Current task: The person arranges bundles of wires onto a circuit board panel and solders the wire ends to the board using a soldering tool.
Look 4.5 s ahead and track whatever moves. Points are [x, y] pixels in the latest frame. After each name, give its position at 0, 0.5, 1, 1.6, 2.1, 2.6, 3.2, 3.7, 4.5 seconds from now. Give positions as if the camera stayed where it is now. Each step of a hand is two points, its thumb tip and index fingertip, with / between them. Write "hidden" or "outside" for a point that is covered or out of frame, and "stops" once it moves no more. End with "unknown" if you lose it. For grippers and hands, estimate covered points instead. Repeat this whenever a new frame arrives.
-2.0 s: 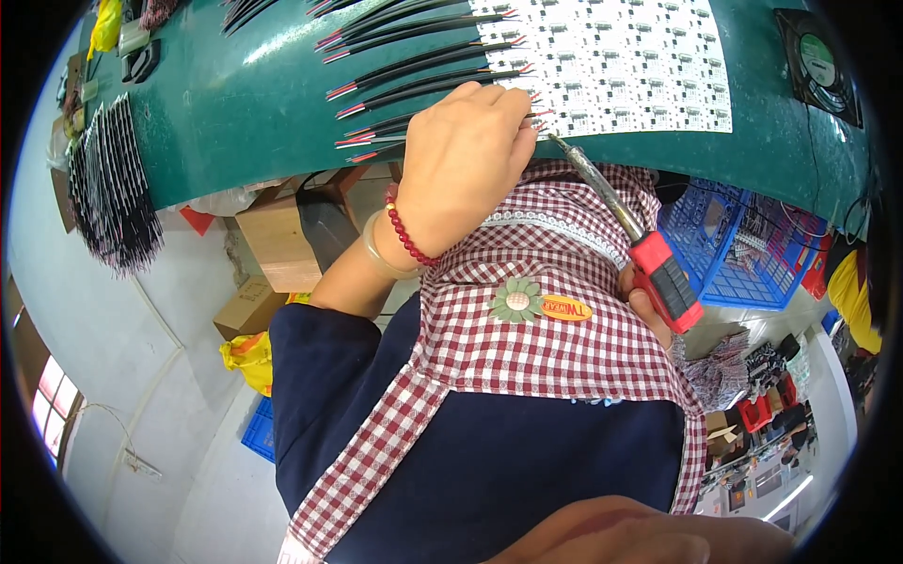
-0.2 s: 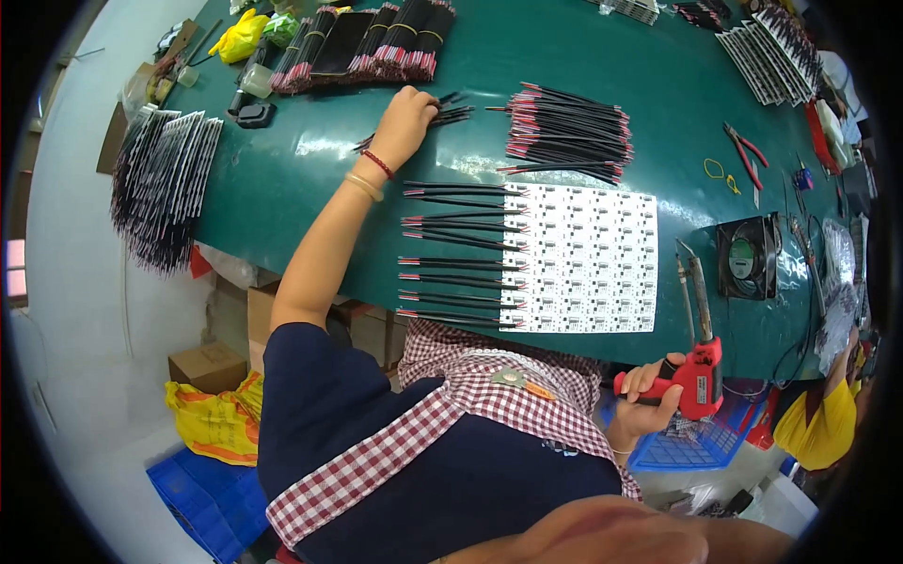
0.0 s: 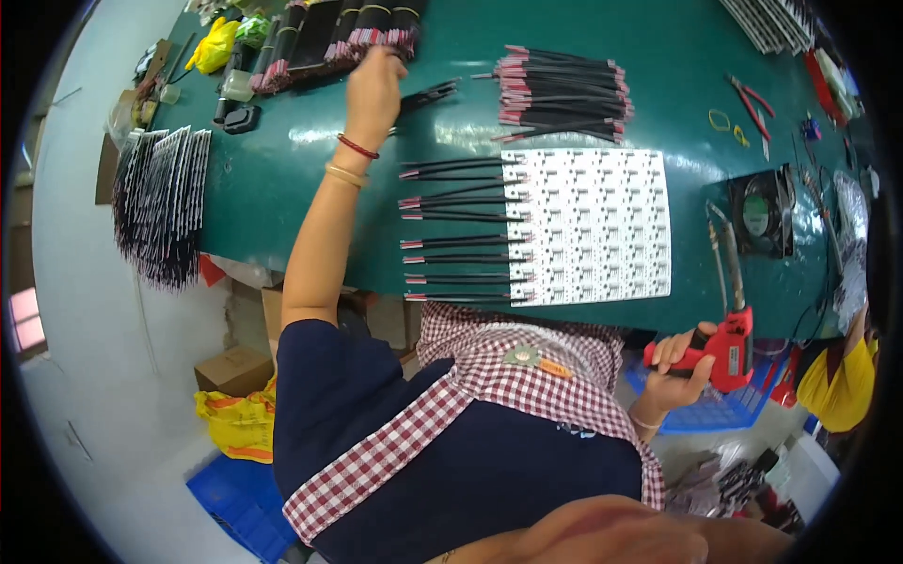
red soldering gun: [734, 327] [727, 316] [682, 288] [632, 249] [624, 244] [627, 248] [621, 246] [626, 248] [631, 250]
small bunch of black wires: hidden [410, 71] [401, 104] [480, 151] [492, 153] stops
left hand: [395, 61]/[396, 58] [414, 77]/[418, 77] [422, 105]/[413, 97] [507, 158]/[495, 154] [517, 161]/[510, 150] [521, 159]/[516, 149] [524, 164]/[520, 148] [525, 162]/[522, 146] [525, 161]/[515, 151]
right hand: [715, 361]/[705, 319] [713, 354]/[698, 310] [672, 326]/[652, 297] [620, 284]/[608, 264] [606, 281]/[599, 266] [605, 286]/[601, 273] [601, 286]/[594, 299] [604, 286]/[601, 274] [612, 287]/[607, 268]

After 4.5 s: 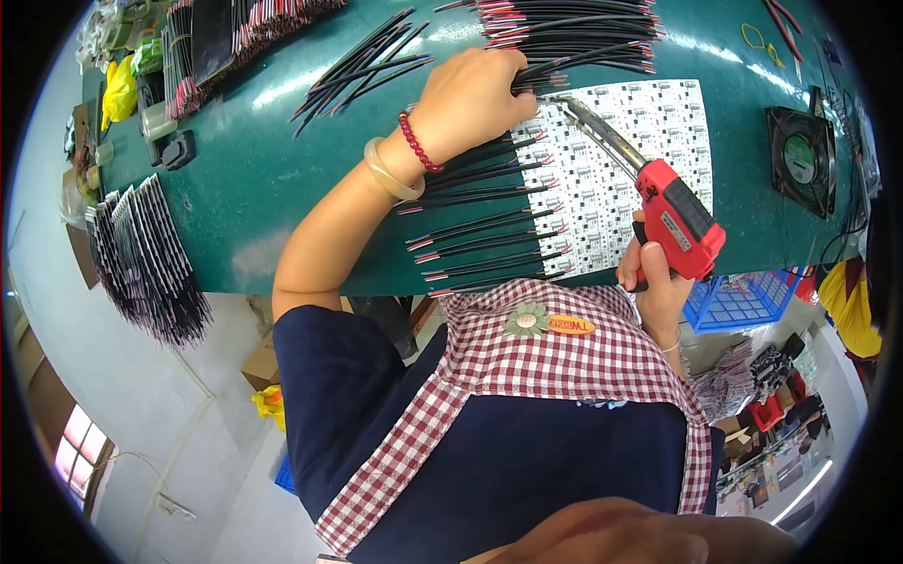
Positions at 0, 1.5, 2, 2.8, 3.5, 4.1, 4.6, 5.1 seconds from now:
red soldering gun: [665, 193] [683, 226] [688, 231] [649, 214] [662, 220] [653, 223] stops
small bunch of black wires: [488, 92] [499, 95] [487, 103] [496, 113] [496, 113] [497, 128] stops
left hand: [525, 95]/[509, 82] [529, 100]/[516, 87] [526, 93]/[519, 84] [532, 115]/[517, 110] [530, 113]/[514, 110] [535, 126]/[526, 114] stops
right hand: [649, 240]/[638, 210] [664, 268]/[655, 231] [668, 274]/[658, 236] [627, 261]/[620, 247] [643, 266]/[634, 233] [638, 269]/[627, 244] stops

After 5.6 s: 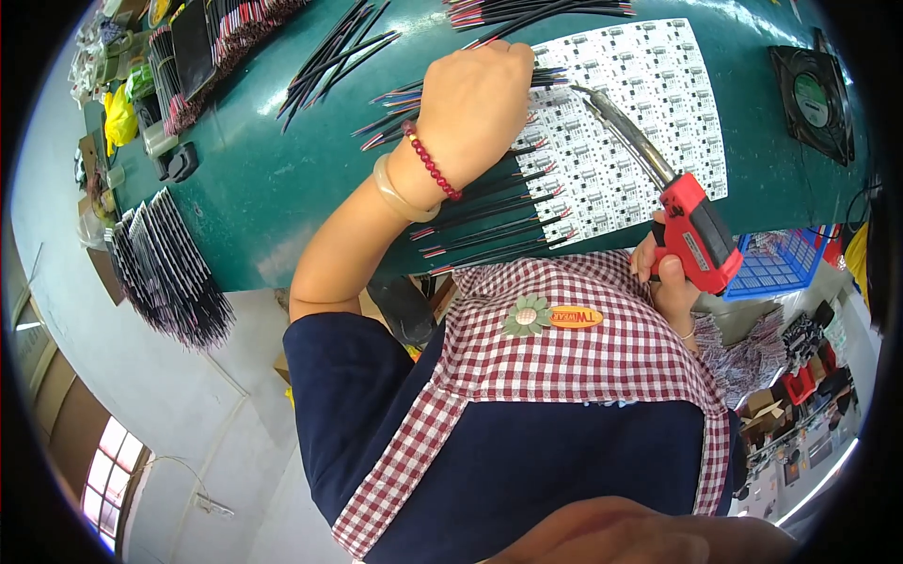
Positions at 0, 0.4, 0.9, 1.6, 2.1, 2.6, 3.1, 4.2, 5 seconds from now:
red soldering gun: [684, 204] [680, 219] [664, 206] [653, 201] [654, 201] [652, 203] [662, 214] [676, 212] [683, 222]
small bunch of black wires: [477, 89] [431, 65] [465, 110] [463, 99] [469, 97] [471, 97] [470, 101] [477, 113] [469, 140]
left hand: [517, 85]/[505, 74] [464, 36]/[458, 27] [518, 104]/[499, 90] [515, 98]/[520, 82] [513, 99]/[518, 83] [516, 96]/[514, 82] [525, 101]/[517, 79] [524, 107]/[512, 95] [517, 127]/[499, 109]
right hand: [667, 257]/[652, 210] [663, 272]/[642, 241] [644, 257]/[636, 208] [632, 249]/[629, 214] [632, 250]/[626, 219] [629, 248]/[626, 222] [642, 263]/[635, 215] [656, 257]/[639, 217] [677, 271]/[654, 226]

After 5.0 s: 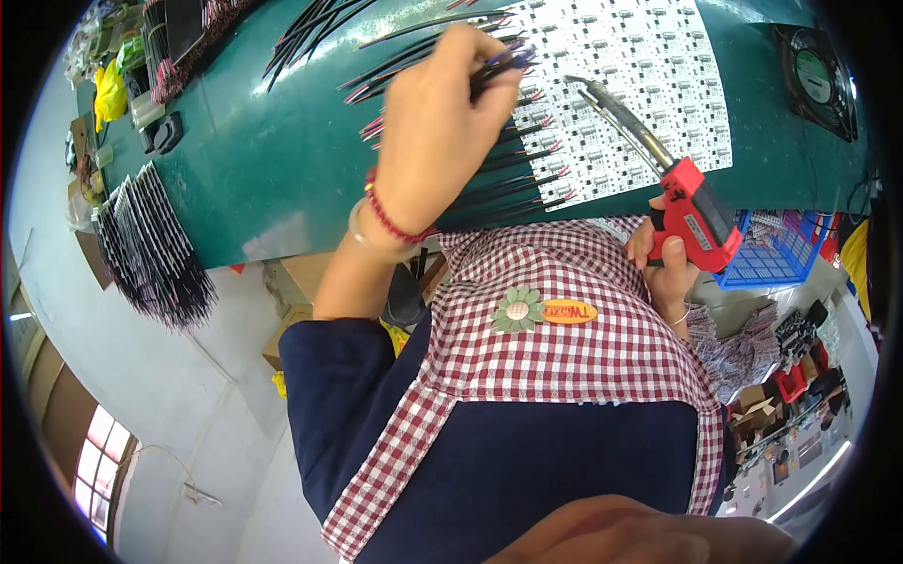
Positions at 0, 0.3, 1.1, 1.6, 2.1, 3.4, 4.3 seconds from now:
red soldering gun: [686, 190] [677, 189] [673, 193] [664, 188] [685, 195] [666, 193] [685, 215]
small bunch of black wires: [460, 92] [478, 92] [479, 85] [477, 80] [477, 80] [490, 97] [489, 107]
left hand: [511, 79]/[492, 60] [527, 84]/[515, 79] [525, 76]/[514, 70] [523, 74]/[509, 69] [515, 75]/[508, 72] [534, 90]/[519, 83] [535, 98]/[522, 92]
right hand: [682, 240]/[656, 196] [665, 237]/[646, 206] [659, 237]/[639, 209] [647, 235]/[635, 210] [671, 251]/[650, 192] [651, 246]/[635, 209] [680, 267]/[652, 234]

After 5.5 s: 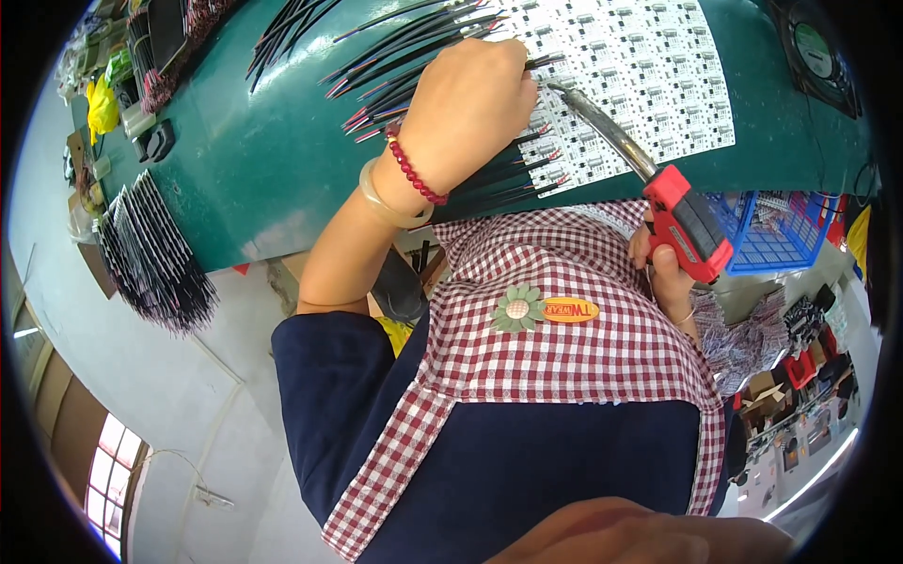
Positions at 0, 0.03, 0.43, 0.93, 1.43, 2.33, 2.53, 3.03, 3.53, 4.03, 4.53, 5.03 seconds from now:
red soldering gun: [672, 196] [672, 197] [673, 203] [676, 201] [698, 210] [702, 203] [710, 209] [686, 223] [672, 214] [658, 220] [672, 224] [671, 222]
small bunch of black wires: [477, 87] [478, 87] [487, 98] [488, 102] [491, 101] [488, 101] [474, 95] [482, 120] [489, 106] [491, 98] [493, 94] [492, 111]
left hand: [527, 81]/[509, 76] [527, 81]/[510, 77] [529, 92]/[512, 93] [534, 98]/[522, 96] [537, 97]/[522, 93] [533, 94]/[521, 89] [513, 93]/[508, 89] [532, 106]/[520, 107] [533, 102]/[516, 101] [528, 101]/[514, 97] [527, 99]/[515, 91] [541, 107]/[527, 104]
right hand: [660, 251]/[641, 220] [658, 251]/[639, 223] [661, 253]/[642, 248] [668, 247]/[647, 251] [682, 262]/[660, 202] [687, 260]/[663, 196] [696, 268]/[673, 200] [679, 287]/[652, 230] [663, 268]/[639, 258] [636, 263]/[637, 246] [650, 270]/[642, 259] [654, 266]/[645, 261]

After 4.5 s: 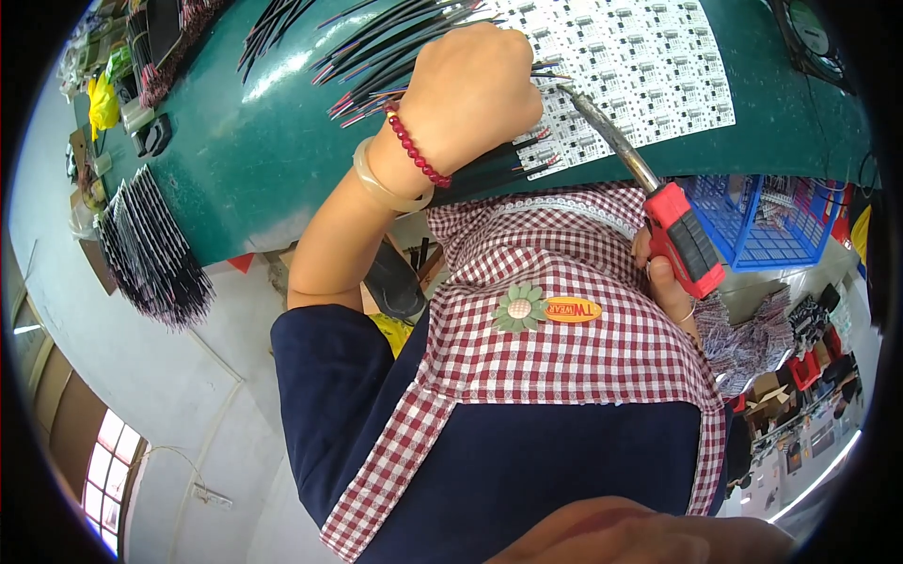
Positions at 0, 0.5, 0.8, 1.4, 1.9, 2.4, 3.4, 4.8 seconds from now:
red soldering gun: [669, 211] [668, 210] [673, 214] [678, 221] [710, 234] [710, 215] [668, 212] [666, 212]
small bunch of black wires: [477, 80] [475, 97] [478, 101] [486, 103] [450, 84] [408, 82] [470, 96] [462, 113]
left hand: [511, 84]/[499, 77] [525, 92]/[512, 89] [532, 95]/[516, 94] [533, 97]/[516, 99] [512, 72]/[502, 68] [423, 41]/[412, 39] [519, 94]/[504, 95] [521, 104]/[504, 103]
right hand: [646, 259]/[639, 250] [651, 255]/[642, 252] [651, 259]/[644, 252] [651, 261]/[646, 254] [691, 288]/[671, 217] [694, 270]/[673, 204] [651, 259]/[648, 248] [649, 259]/[648, 246]

